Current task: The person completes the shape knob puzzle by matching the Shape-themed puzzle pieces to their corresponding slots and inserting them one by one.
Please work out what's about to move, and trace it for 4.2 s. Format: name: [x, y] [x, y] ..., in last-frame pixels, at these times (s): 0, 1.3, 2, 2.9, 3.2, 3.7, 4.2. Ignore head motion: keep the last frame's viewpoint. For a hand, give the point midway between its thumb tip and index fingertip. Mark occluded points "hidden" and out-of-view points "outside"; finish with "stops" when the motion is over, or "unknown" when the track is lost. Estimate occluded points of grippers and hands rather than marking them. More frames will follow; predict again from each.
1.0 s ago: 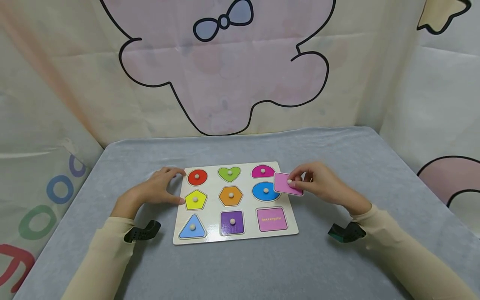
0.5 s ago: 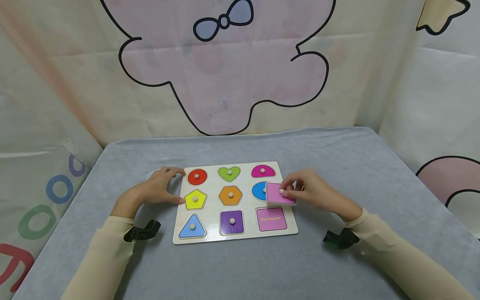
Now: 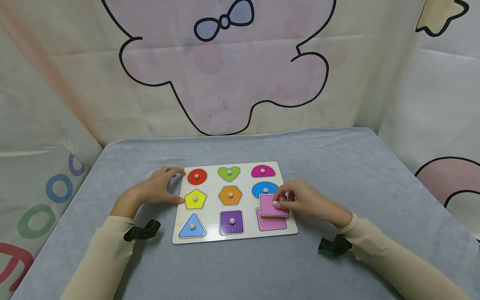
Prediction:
pink rectangle puzzle piece: [275, 206] [271, 218] stops
right hand: [279, 207] [274, 220] [275, 220] [276, 211] [280, 201] [287, 185] unknown

